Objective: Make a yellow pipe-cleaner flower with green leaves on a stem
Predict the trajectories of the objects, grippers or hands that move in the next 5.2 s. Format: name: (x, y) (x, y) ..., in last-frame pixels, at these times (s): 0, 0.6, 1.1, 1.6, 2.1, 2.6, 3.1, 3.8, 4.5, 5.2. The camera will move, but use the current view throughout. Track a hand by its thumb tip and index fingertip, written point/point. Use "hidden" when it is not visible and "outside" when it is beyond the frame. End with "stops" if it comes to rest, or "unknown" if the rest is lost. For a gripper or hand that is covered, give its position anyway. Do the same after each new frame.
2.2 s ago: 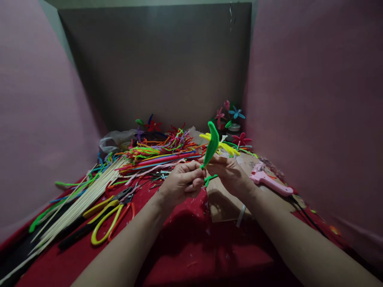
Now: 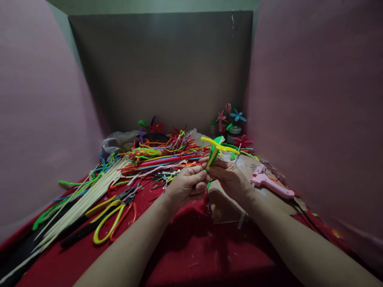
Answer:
left hand: (208, 171)/(207, 180) (206, 170)/(203, 180) (207, 173)/(208, 179) (204, 173)/(205, 174) (206, 170)/(203, 179) (207, 174)/(205, 181) (207, 172)/(206, 181) (210, 172)/(208, 176) (208, 172)/(206, 181) (207, 171)/(210, 172)

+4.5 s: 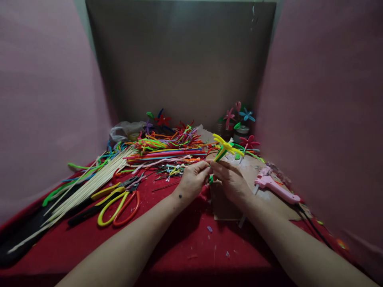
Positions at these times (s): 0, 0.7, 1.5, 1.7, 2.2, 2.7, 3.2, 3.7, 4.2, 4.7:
yellow pipe-cleaner flower with green leaf: (221, 151) (222, 149) (223, 149) (226, 149) (215, 153) (213, 157) (215, 157) (220, 156) (228, 151) (227, 153)
left hand: (213, 168)/(210, 177) (213, 166)/(215, 168) (213, 167)/(213, 175) (214, 163)/(215, 171) (218, 165)/(221, 160) (217, 165)/(213, 171) (218, 165)/(216, 169) (229, 176)/(234, 169) (215, 171)/(214, 161) (212, 172)/(207, 169)

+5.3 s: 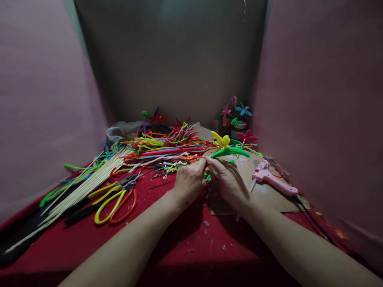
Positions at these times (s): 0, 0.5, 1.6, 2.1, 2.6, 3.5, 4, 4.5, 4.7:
yellow pipe-cleaner flower with green leaf: (222, 148) (218, 144) (215, 145) stops
left hand: (203, 168)/(205, 165) (205, 163)/(208, 170) (210, 166)/(206, 166) (204, 167)/(203, 165) (207, 161)/(203, 167) (207, 165)/(208, 167) (204, 164)/(207, 170) (210, 161)/(209, 166) (209, 163)/(206, 170)
right hand: (209, 159)/(207, 167) (207, 159)/(206, 163) (209, 159)/(208, 162) (206, 162)/(207, 169) (205, 160)/(201, 164) (208, 161)/(205, 159) (207, 160)/(202, 162) (207, 161)/(203, 158) (207, 161)/(203, 157)

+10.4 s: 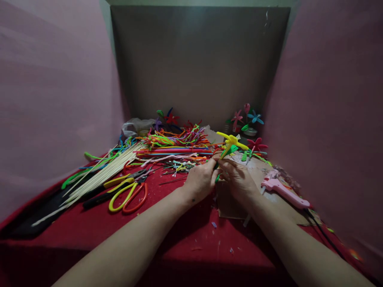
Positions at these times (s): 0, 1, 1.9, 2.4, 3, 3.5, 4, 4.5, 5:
left hand: (219, 170)/(221, 169) (222, 164)/(219, 170) (224, 166)/(222, 173) (215, 169)/(215, 168) (214, 168)/(217, 174) (221, 165)/(220, 173) (224, 171)/(219, 175) (219, 169)/(218, 178) (224, 165)/(219, 174)
right hand: (221, 163)/(216, 159) (218, 161)/(214, 167) (222, 160)/(216, 162) (222, 171)/(210, 162) (219, 164)/(216, 172) (220, 160)/(212, 162) (222, 160)/(216, 162) (219, 162)/(214, 164) (218, 161)/(212, 165)

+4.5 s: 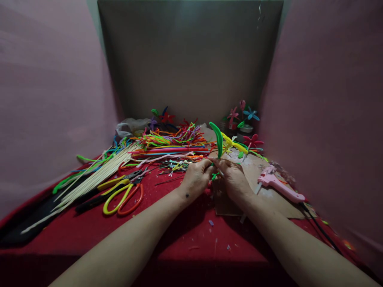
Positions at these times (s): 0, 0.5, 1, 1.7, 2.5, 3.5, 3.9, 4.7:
left hand: (215, 167)/(214, 176) (219, 163)/(215, 173) (216, 161)/(215, 168) (213, 169)/(211, 167) (216, 162)/(214, 168) (219, 165)/(217, 170) (213, 167)/(215, 174) (215, 161)/(215, 168)
right hand: (215, 160)/(210, 162) (213, 160)/(207, 163) (215, 158)/(207, 154) (216, 162)/(210, 161) (214, 160)/(206, 158) (216, 159)/(208, 157) (214, 161)/(207, 164) (215, 160)/(211, 157)

